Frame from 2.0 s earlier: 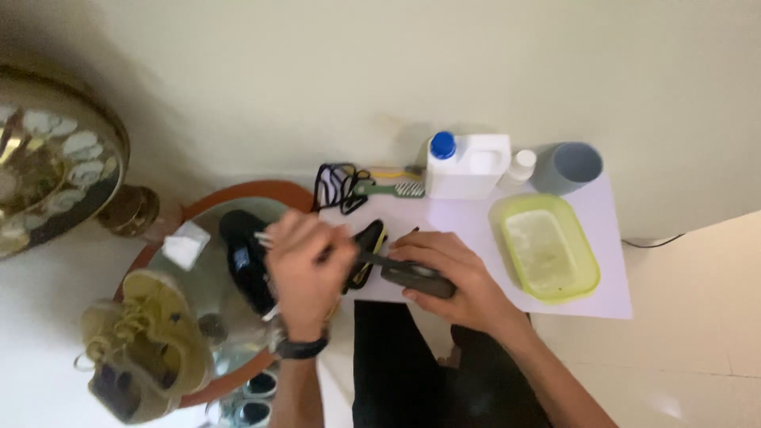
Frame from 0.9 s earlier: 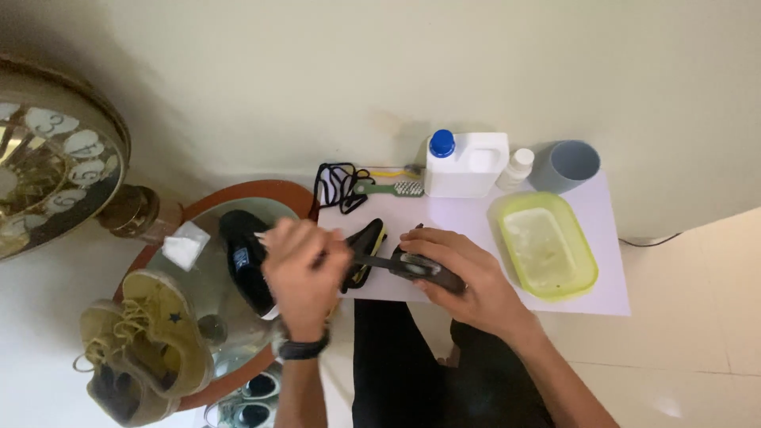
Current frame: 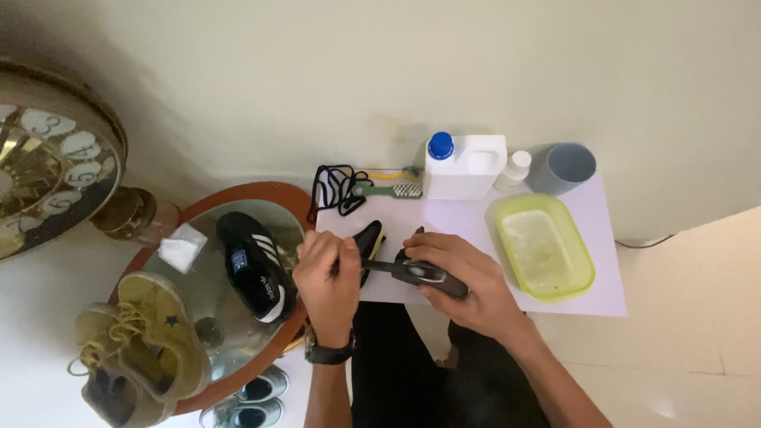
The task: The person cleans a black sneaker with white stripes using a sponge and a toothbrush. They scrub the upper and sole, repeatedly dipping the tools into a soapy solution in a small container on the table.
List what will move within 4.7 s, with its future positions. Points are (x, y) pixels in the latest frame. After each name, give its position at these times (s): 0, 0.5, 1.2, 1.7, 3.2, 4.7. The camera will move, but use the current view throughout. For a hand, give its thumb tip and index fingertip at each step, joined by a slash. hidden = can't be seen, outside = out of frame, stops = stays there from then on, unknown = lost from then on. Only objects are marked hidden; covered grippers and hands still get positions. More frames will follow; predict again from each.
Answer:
black sneaker with white stripes: (426, 271) (435, 271) (430, 276) (426, 278) (428, 278) (522, 294)
dark toothbrush: (380, 266) (384, 264) (387, 271) (383, 276) (399, 282) (540, 248)
left hand: (343, 234)/(342, 278) (341, 236)/(335, 273) (350, 239)/(339, 273) (348, 245)/(338, 270) (362, 245)/(347, 281) (522, 234)/(525, 236)
right hand: (416, 282)/(409, 252) (428, 286)/(418, 254) (417, 296)/(406, 265) (411, 297)/(402, 263) (412, 297)/(409, 262) (565, 331)/(620, 269)

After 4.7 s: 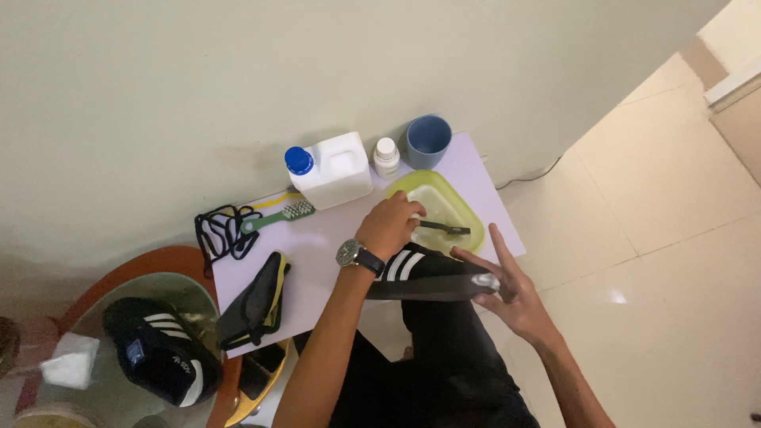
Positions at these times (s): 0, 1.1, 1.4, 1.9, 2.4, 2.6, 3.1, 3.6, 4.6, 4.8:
black sneaker with white stripes: (426, 276) (265, 321) (282, 322) (310, 323) (320, 320) (319, 318) (330, 301) (329, 303) stops
dark toothbrush: (433, 225) (414, 214) stops
gray and yellow sponge cloth: (253, 304) (180, 326) (282, 308) (281, 304) (294, 291) (295, 289) (319, 274) (299, 283) (290, 325) (281, 324)
left hand: (418, 215)/(422, 215) (166, 336)/(170, 304) (315, 339)/(301, 290) (309, 323)/(318, 302) (339, 327)/(320, 292) (339, 323)/(325, 274) (320, 286)/(311, 264) (333, 300)/(321, 278) (272, 353)/(277, 314) (270, 336)/(266, 316)
right hand: (473, 296)/(496, 222) (256, 349)/(246, 239) (271, 336)/(275, 220) (309, 337)/(257, 286) (322, 279)/(288, 273) (322, 275)/(293, 279) (323, 314)/(290, 238) (306, 287)/(298, 224) (310, 332)/(287, 291) (307, 337)/(287, 289)

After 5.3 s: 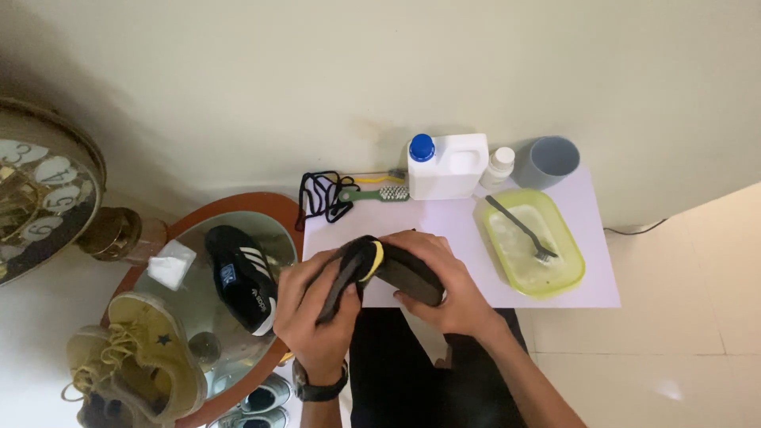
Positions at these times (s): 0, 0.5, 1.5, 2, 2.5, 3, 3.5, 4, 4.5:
black sneaker with white stripes: (410, 272) (402, 245) (446, 258) (452, 251) (456, 258) (430, 263) (425, 260) (395, 233) (410, 233)
gray and yellow sponge cloth: (352, 271) (404, 285) (362, 259) (422, 250) (374, 245) (356, 270) stops
left hand: (345, 277)/(341, 261) (421, 298)/(423, 285) (381, 283)/(352, 235) (432, 260)/(428, 246) (397, 267)/(371, 225) (426, 264)/(385, 224) (411, 251)/(386, 221) (376, 237)/(351, 226) (365, 239)/(351, 229)
right hand: (397, 295)/(386, 243) (396, 269)/(406, 207) (438, 246)/(468, 189) (457, 221)/(470, 180) (428, 182)/(443, 166) (376, 202)/(376, 186) (441, 201)/(413, 205) (476, 241)/(439, 234) (496, 235)/(466, 220)

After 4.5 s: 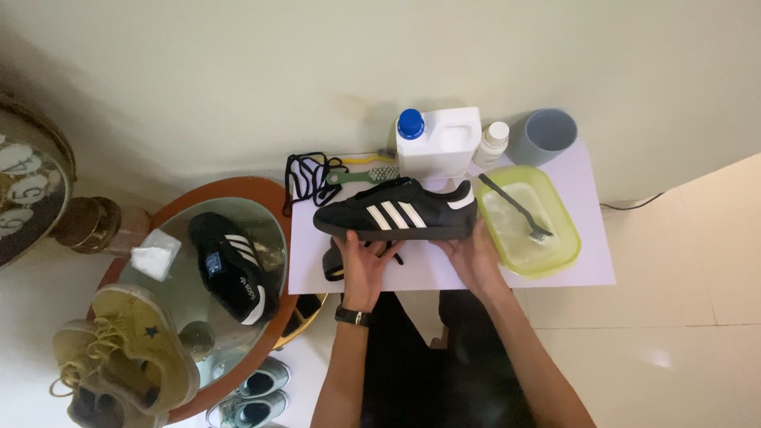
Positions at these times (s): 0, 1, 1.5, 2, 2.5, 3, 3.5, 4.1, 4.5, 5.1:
black sneaker with white stripes: (397, 214) (400, 223) (396, 229) (389, 223) (386, 222) (419, 211) (428, 201) (441, 201) (430, 189) (427, 190)
left hand: (349, 222)/(336, 212) (345, 230)/(327, 219) (293, 257)/(317, 228) (361, 259)/(308, 215) (349, 191)/(326, 156) (387, 162)/(386, 145) (409, 185)/(397, 155) (402, 205)/(391, 178) (419, 200)/(406, 175) (419, 209)/(407, 181)
right hand: (486, 213)/(455, 198) (474, 216)/(451, 197) (468, 210)/(442, 195) (464, 207)/(430, 209) (443, 258)/(395, 320) (440, 267)/(449, 227) (436, 257)/(451, 215) (456, 240)/(464, 213) (442, 231)/(465, 196) (436, 243)/(461, 202)

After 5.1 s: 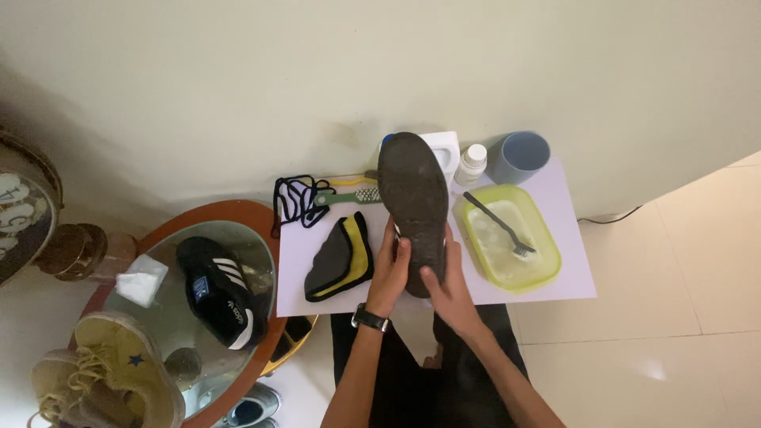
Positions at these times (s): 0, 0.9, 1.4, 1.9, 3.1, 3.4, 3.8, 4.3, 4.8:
black sneaker with white stripes: (414, 210) (423, 199) (413, 195) (415, 192) (415, 193) (415, 192) (415, 194) (426, 205) (423, 215)
dark toothbrush: (499, 222) (499, 222) (502, 226) (502, 227) (496, 195) (493, 210) (466, 200) (421, 182) (368, 200)
left hand: (406, 229)/(394, 202) (445, 236)/(444, 220) (493, 201)/(491, 208) (491, 201)/(491, 210) (479, 176)/(475, 194) (479, 181)/(479, 197) (483, 189)/(483, 199) (393, 196)/(402, 187) (357, 234)/(370, 233)
right hand: (424, 261)/(447, 221) (426, 270)/(452, 227) (437, 271)/(454, 266) (440, 270)/(455, 253) (438, 267)/(458, 245) (438, 269)/(459, 246) (439, 269)/(460, 245) (424, 252)/(467, 196) (402, 232)/(452, 177)

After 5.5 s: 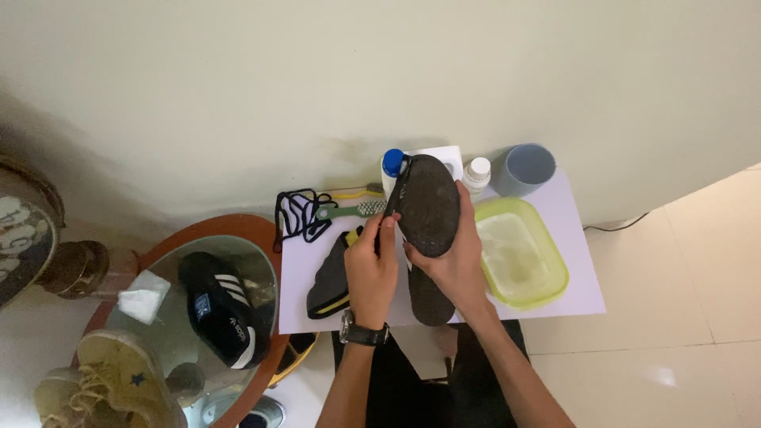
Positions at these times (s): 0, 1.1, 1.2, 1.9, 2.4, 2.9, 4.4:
dark toothbrush: (394, 200) (397, 217) (391, 235) (397, 189) (400, 178) (408, 190) (411, 200)
left hand: (389, 224)/(398, 215) (396, 243)/(401, 232) (386, 263)/(394, 258) (395, 212)/(398, 210) (399, 205)/(399, 199) (407, 217)/(408, 210) (409, 228)/(409, 222)

